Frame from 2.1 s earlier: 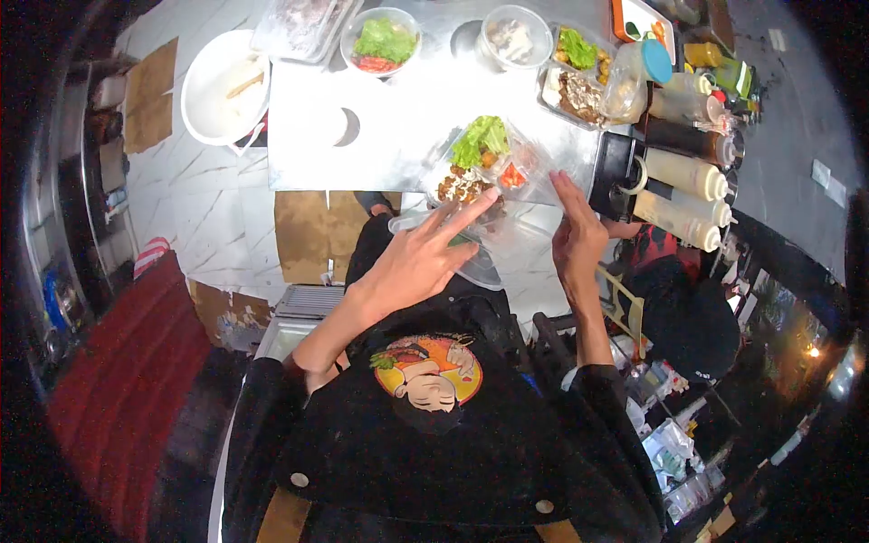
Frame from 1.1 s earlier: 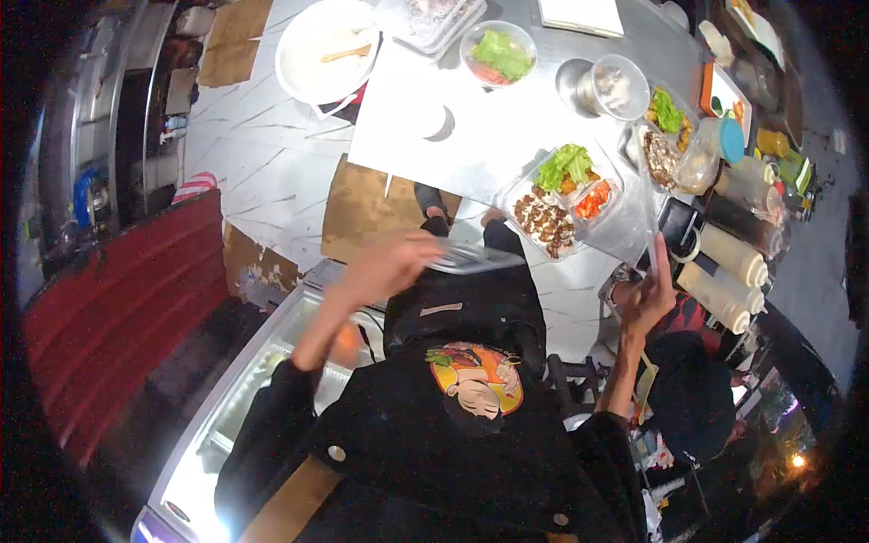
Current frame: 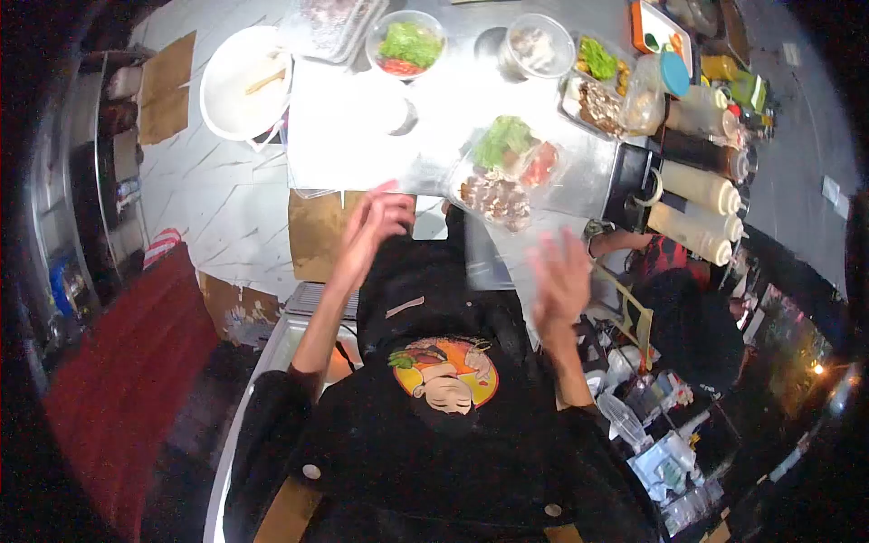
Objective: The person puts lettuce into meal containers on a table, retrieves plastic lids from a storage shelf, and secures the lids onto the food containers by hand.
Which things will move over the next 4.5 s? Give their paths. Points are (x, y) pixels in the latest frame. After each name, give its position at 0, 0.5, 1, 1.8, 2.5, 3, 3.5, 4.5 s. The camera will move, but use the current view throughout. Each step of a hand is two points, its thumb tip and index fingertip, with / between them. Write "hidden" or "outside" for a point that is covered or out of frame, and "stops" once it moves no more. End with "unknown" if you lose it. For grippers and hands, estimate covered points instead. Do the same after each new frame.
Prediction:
clear rectangular plastic lid: (505, 228) (384, 240) (396, 238) (402, 236) (404, 234) (422, 226) (520, 181) (507, 177)
left hand: (394, 217)/(388, 180) (356, 252)/(338, 214) (366, 255)/(349, 211) (374, 248)/(357, 202) (375, 241)/(359, 199) (396, 219)/(383, 183) (484, 179)/(484, 139) (525, 167)/(534, 118)
right hand: (546, 275)/(525, 248) (497, 145)/(506, 125) (534, 144)/(534, 136) (505, 146)/(520, 121) (512, 148)/(512, 133) (533, 156)/(535, 141) (550, 198)/(582, 179) (526, 176)/(558, 147)

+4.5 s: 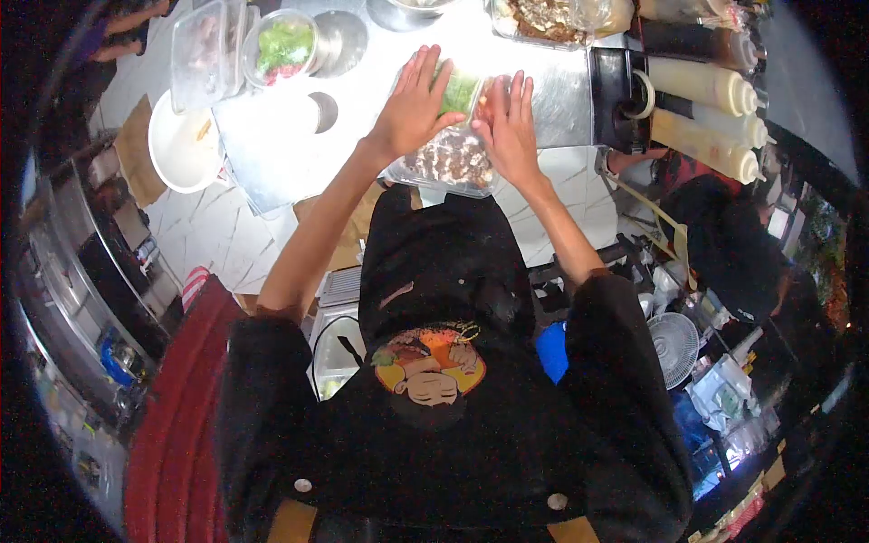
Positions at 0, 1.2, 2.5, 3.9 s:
clear meal tray with meat and tomatoes: (452, 133) (454, 101) (399, 104) (399, 104)
clear rectangular plastic lid: (452, 132) (453, 101) (399, 103) (399, 103)
clear rectangular plastic lid: (278, 157) (278, 157) (276, 234) (485, 213)
green lettuce leaf: (454, 92) (436, 61) (367, 87) (367, 87)
left hand: (464, 116)/(452, 58) (454, 157)/(452, 98) (258, 261)/(253, 253) (416, 208)/(415, 187)
right hand: (473, 124)/(499, 80) (452, 147)/(473, 92) (555, 48)/(560, 46) (584, 198)/(562, 175)

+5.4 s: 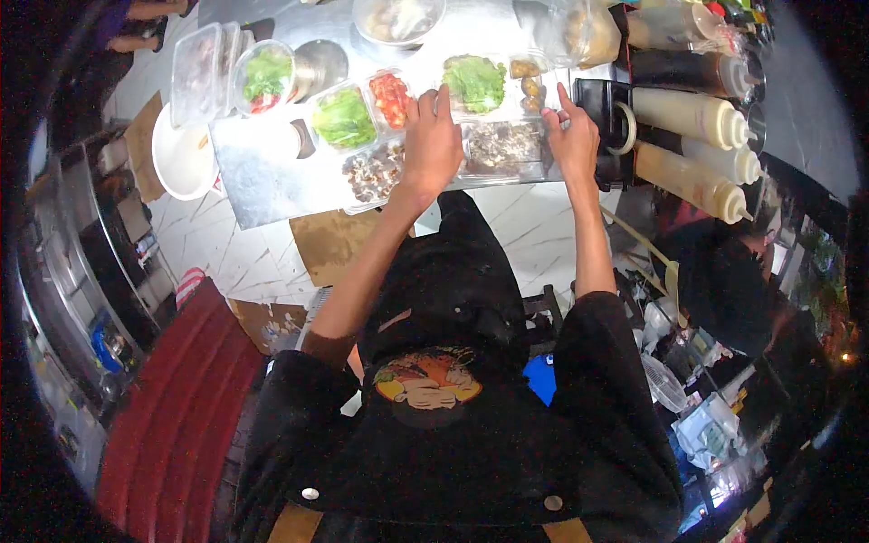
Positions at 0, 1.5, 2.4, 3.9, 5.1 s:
left hand: (457, 129)/(442, 87) (502, 106)/(499, 58) (522, 130)/(526, 84) (506, 172)/(512, 109) (513, 107)/(493, 63)
right hand: (547, 112)/(561, 88) (509, 99)/(541, 61) (523, 124)/(548, 90) (503, 147)/(527, 102) (527, 110)/(560, 81)

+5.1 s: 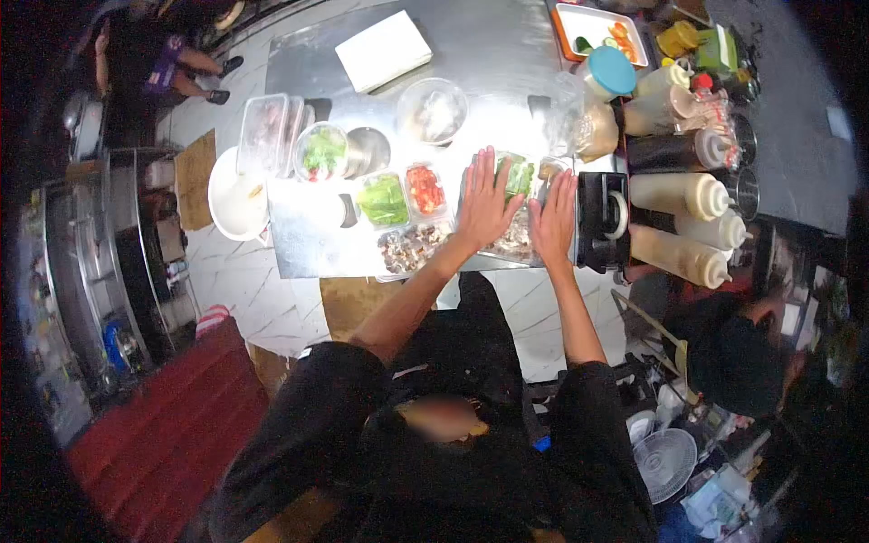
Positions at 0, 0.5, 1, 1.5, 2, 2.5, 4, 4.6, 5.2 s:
left hand: (521, 200)/(506, 163) (433, 234)/(409, 201) (402, 246)/(384, 217) (391, 196)/(383, 167) (393, 198)/(384, 170) (385, 173)/(385, 154) (279, 150)/(269, 135) (304, 141)/(294, 124) (318, 144)/(315, 121)
right hand: (534, 203)/(562, 176) (487, 207)/(508, 169) (405, 243)/(414, 202) (400, 210)/(399, 173) (390, 203)/(386, 166) (390, 109)/(388, 83) (293, 139)/(285, 113) (297, 142)/(297, 114) (456, 141)/(478, 114)

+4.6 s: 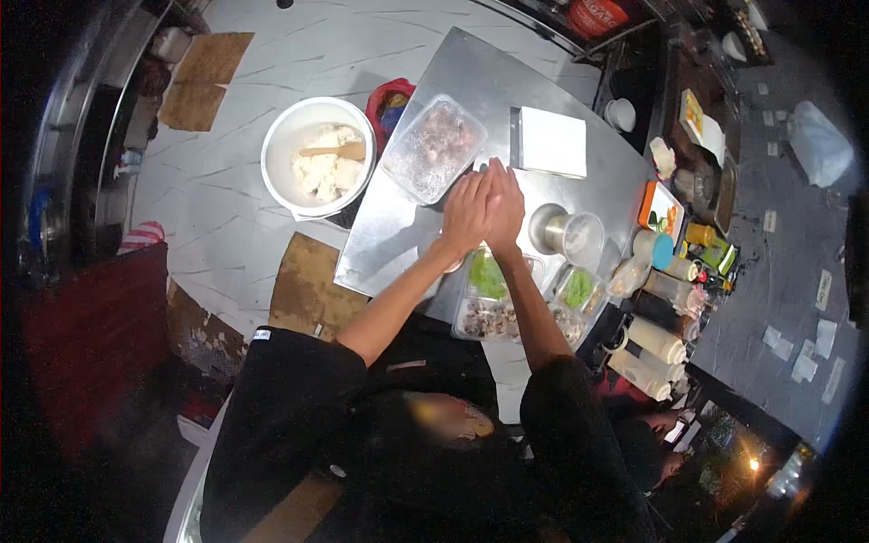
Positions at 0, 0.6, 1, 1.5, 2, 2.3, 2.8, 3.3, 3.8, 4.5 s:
clear meal tray with meat and tomatoes: (496, 297) (496, 297) (496, 297) (496, 297) (496, 297) (496, 297) (546, 313) (541, 311) (541, 311) (549, 315)
clear meal tray with meat and fried potatoes: (570, 308) (570, 308) (570, 308) (570, 309) (523, 317) (496, 297) (550, 308) stops
clear rectangular plastic lid: (570, 307) (570, 307) (570, 307) (571, 308) (524, 316) (497, 296) (550, 307) stops
left hand: (498, 199)/(490, 171) (508, 212)/(513, 188) (521, 241)/(524, 213) (561, 312)/(548, 290) (496, 328)/(488, 309) (465, 309)/(460, 287) (511, 326)/(514, 302) (405, 307)/(409, 301) (489, 320)/(483, 306) (516, 315)/(509, 300)
right hand: (480, 188)/(492, 160) (605, 286)/(623, 277) (552, 317)/(580, 301) (586, 320)/(594, 314) (561, 323)/(565, 309) (530, 307)/(538, 293) (572, 325)/(578, 319) (556, 376)/(575, 377) (577, 312)/(579, 304) (576, 313)/(579, 306)

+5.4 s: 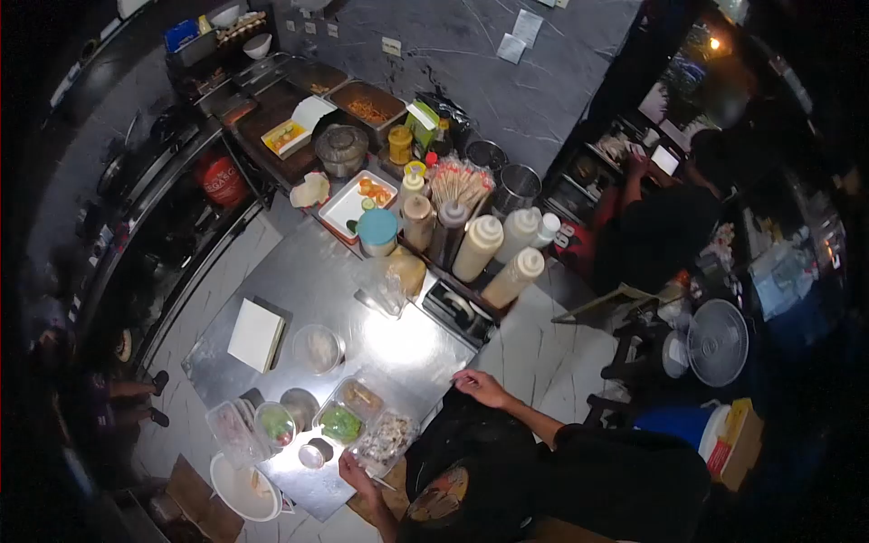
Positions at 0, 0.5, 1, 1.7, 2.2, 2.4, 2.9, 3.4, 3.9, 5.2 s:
clear meal tray with meat and tomatoes: (367, 426) (368, 418) (366, 420) (374, 417) (368, 421) (364, 426) (376, 410) (382, 412) (395, 402) (389, 530)
clear meal tray with meat and fried potatoes: (367, 425) (366, 418) (365, 420) (365, 428) (366, 478) (371, 491) (375, 493) (375, 486) (365, 486) (307, 350)
clear rectangular plastic lid: hidden hidden hidden (374, 416) (367, 420) (363, 425) (374, 410) (380, 414) (393, 404) (389, 530)
clear rectangular plastic lid: (367, 424) (366, 417) (365, 419) (364, 426) (365, 477) (370, 490) (375, 492) (374, 486) (364, 485) (299, 344)
green lettuce leaf: hidden hidden hidden hidden (339, 423) (340, 426) (351, 402) (354, 408) (365, 404) (370, 526)
left hand: (346, 454)/(352, 452) (343, 453)/(351, 453) (345, 452)/(352, 454) (346, 456)/(354, 459) (357, 507)/(359, 502) (364, 521)/(365, 514) (366, 523)/(369, 517) (362, 516)/(364, 508) (350, 512)/(361, 510) (314, 525)/(237, 472)
right hand: (458, 386)/(454, 378) (408, 411)/(394, 407) (401, 411)/(388, 404) (397, 415)/(389, 411) (388, 405)/(388, 394) (383, 409)/(389, 398) (408, 381)/(408, 380) (403, 375)/(398, 375) (414, 365)/(408, 359) (312, 335)/(284, 286)

